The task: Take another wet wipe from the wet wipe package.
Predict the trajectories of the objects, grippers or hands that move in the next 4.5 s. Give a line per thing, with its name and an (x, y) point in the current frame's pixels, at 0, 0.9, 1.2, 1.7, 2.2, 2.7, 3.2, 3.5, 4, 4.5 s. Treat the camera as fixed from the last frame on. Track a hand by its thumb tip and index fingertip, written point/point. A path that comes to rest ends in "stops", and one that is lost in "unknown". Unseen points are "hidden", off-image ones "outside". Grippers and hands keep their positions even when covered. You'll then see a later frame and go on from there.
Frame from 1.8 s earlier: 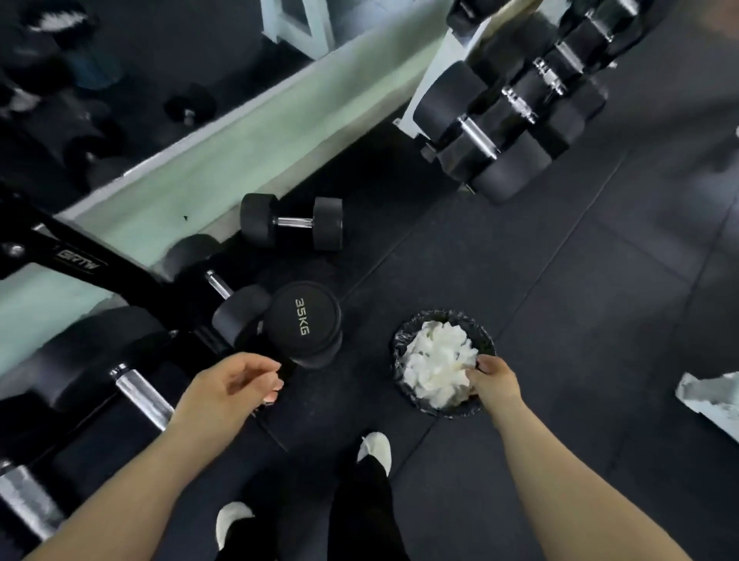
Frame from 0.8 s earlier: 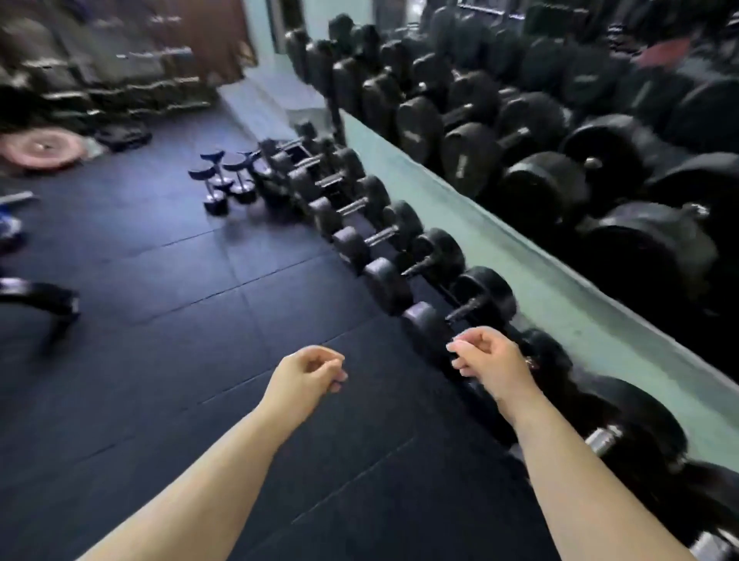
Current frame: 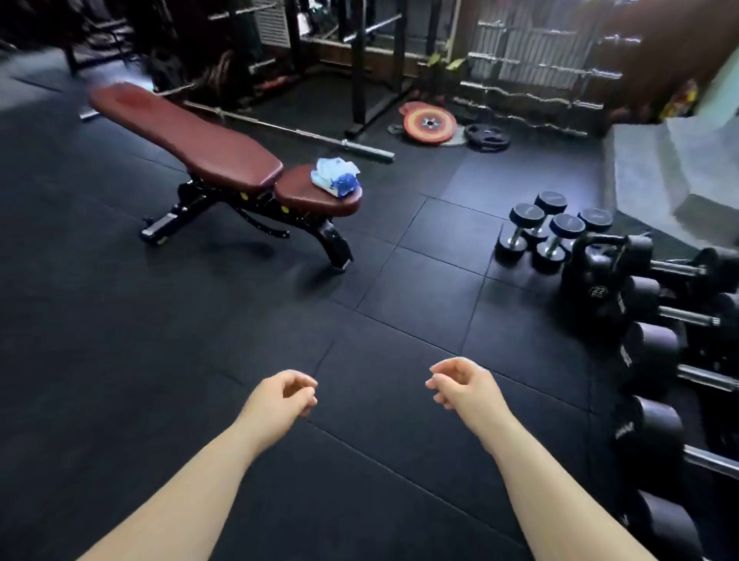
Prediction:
white wet wipe sheet: hidden hidden hidden hidden hidden hidden hidden hidden (330, 151) (364, 155)
left hand: (308, 389)/(318, 388) (324, 170)/(313, 165) (334, 166)/(322, 159) (335, 172)/(323, 162) (336, 180)/(324, 172) (335, 172)/(324, 161) (335, 174)/(323, 162) (336, 174)/(323, 164) (334, 176)/(322, 167) (334, 158)/(336, 156)
right hand: (432, 380)/(428, 376) (374, 165)/(371, 164) (355, 160)/(352, 162) (332, 167)/(329, 171) (331, 183)/(334, 172) (333, 182)/(333, 174) (334, 173)/(334, 172) (332, 170)/(334, 175) (337, 150)/(337, 149) (369, 155)/(367, 150)

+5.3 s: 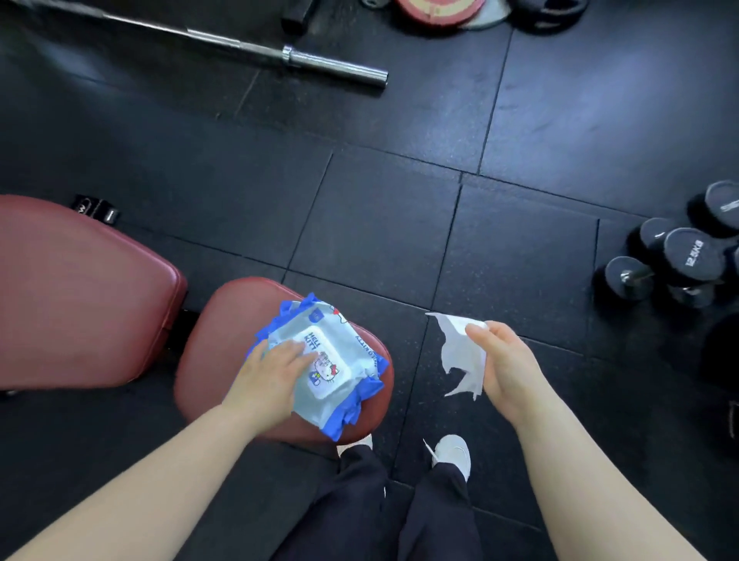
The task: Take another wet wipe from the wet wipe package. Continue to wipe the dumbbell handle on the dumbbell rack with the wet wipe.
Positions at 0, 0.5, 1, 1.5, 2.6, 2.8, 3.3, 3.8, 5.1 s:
white wet wipe sheet: (462, 350) (600, 485) outside hidden hidden hidden hidden hidden hidden
left hand: (282, 394)/(313, 362) (450, 409)/(466, 404) outside unknown
right hand: (461, 329)/(468, 336) (615, 460)/(614, 463) outside unknown

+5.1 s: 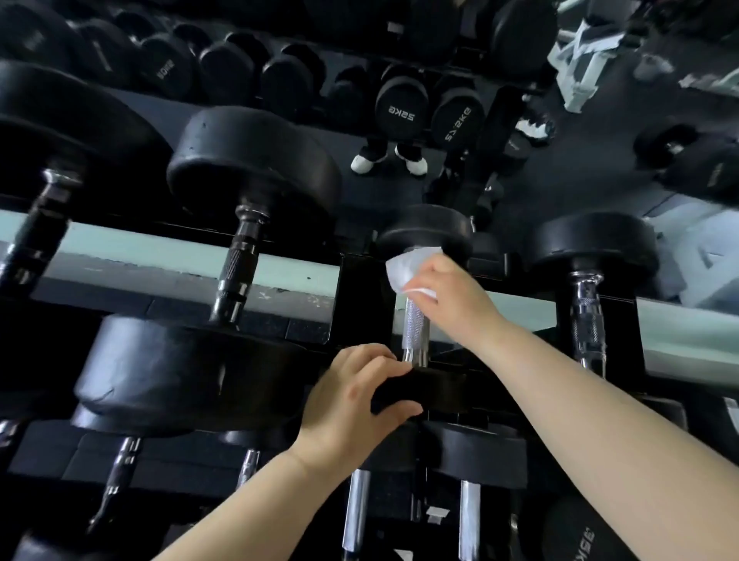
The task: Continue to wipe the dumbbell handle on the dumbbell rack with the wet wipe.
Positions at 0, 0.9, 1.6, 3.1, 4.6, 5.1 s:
white wet wipe sheet: (410, 270) (436, 329) (438, 294) (414, 289) hidden (423, 360)
left hand: (419, 399)/(409, 360) (428, 408)/(412, 352) (426, 405)/(414, 368) (431, 302)/(413, 317) (444, 296)/(445, 299) (400, 341)/(417, 353)
right hand: (407, 287)/(398, 282) (429, 319)/(420, 321) (431, 277)/(430, 281) (458, 350)/(442, 365) (465, 360)/(441, 369) (456, 359)/(439, 370)

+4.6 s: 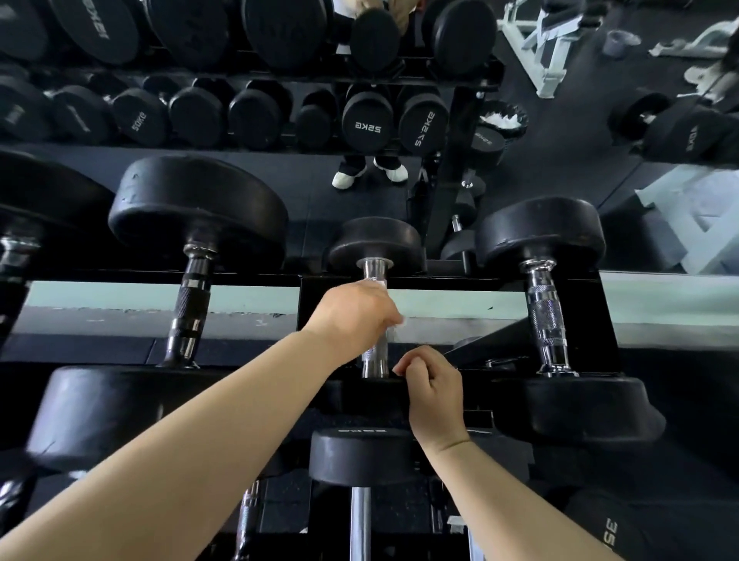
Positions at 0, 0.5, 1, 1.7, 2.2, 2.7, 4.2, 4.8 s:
white wet wipe sheet: hidden (381, 369) (362, 309) (358, 318) (359, 338) (364, 355) (404, 322) (390, 309)
left hand: (394, 302)/(400, 305) (356, 353)/(376, 362) (361, 290)/(358, 285) (343, 300)/(343, 297) (372, 330)/(362, 332) (367, 348)/(362, 351) (381, 362)/(375, 372) (369, 367)/(374, 374)
right hand: (413, 364)/(394, 376) (411, 364)/(395, 378) (409, 366)/(392, 377) (410, 366)/(392, 378) (409, 365)/(393, 379) (408, 366)/(391, 380) (411, 318)/(411, 308) (392, 303)/(378, 298)

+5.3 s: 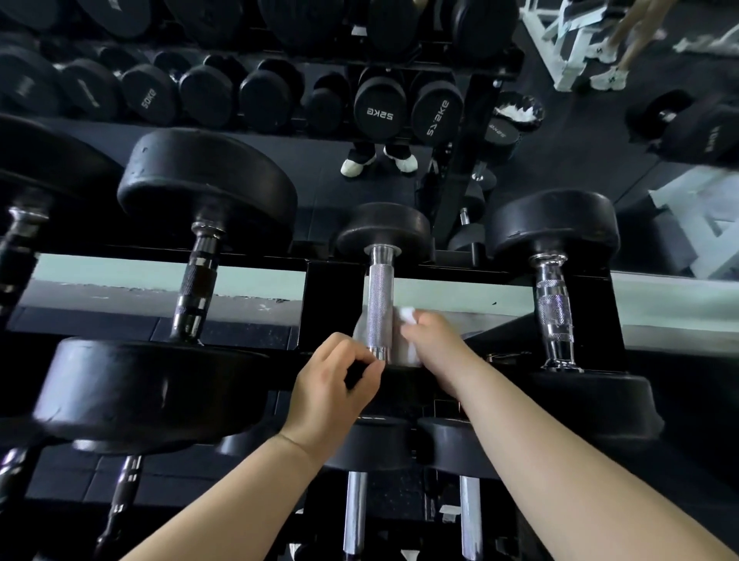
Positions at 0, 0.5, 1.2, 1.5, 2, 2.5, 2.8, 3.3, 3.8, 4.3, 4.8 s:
white wet wipe sheet: (400, 333) (400, 338) (666, 301) (569, 288) (549, 325) (572, 328) (563, 317) (564, 332) (606, 290) (591, 325) (589, 318)
left hand: (380, 357)/(373, 367) (377, 364)/(373, 359) (618, 416)/(567, 376) (621, 405)/(563, 364) (616, 390)/(575, 364) (597, 397)/(575, 365) (597, 397)/(574, 366) (594, 396)/(570, 366) (619, 391)/(568, 364) stops
right hand: (404, 319)/(401, 315) (414, 326)/(397, 344) (690, 283)/(666, 275) (575, 301)/(551, 286) (564, 314)/(528, 312) (573, 318)/(544, 317) (569, 310)/(540, 310) (560, 326)/(542, 325) (613, 278)/(619, 270) (563, 323)/(579, 325) (578, 325)/(572, 323)

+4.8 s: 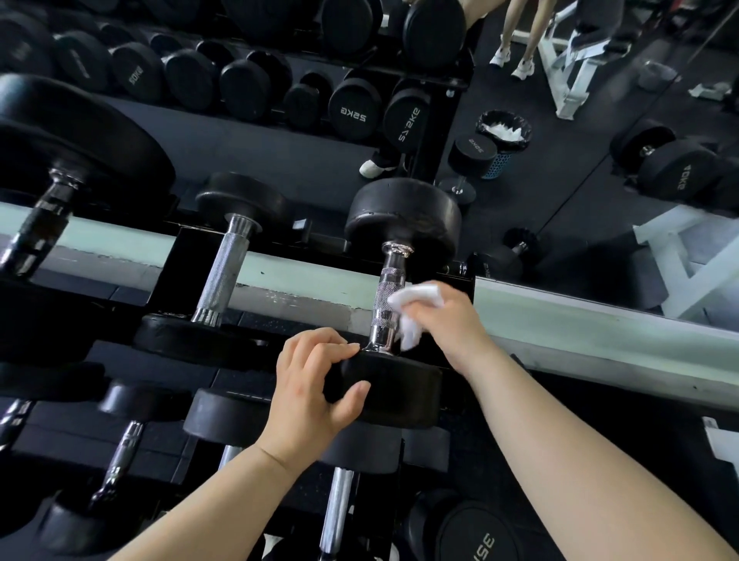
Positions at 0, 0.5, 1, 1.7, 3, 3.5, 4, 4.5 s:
white wet wipe sheet: (412, 308) (391, 269) (387, 288) (356, 290) (373, 303) (359, 291) (357, 315) (325, 309)
left hand: (367, 365)/(350, 342) (365, 368)/(352, 343) (367, 375)/(352, 343) (349, 270)/(332, 285) (368, 287)/(374, 283) (356, 260)/(364, 256) (370, 290)/(370, 287) (332, 290)/(337, 286)
right hand: (403, 314)/(394, 310) (398, 264)/(383, 257) (390, 281)/(376, 277) (397, 282)/(393, 273) (422, 325)/(401, 332) (423, 326)/(400, 332) (420, 327)/(398, 335) (420, 319)/(402, 323)

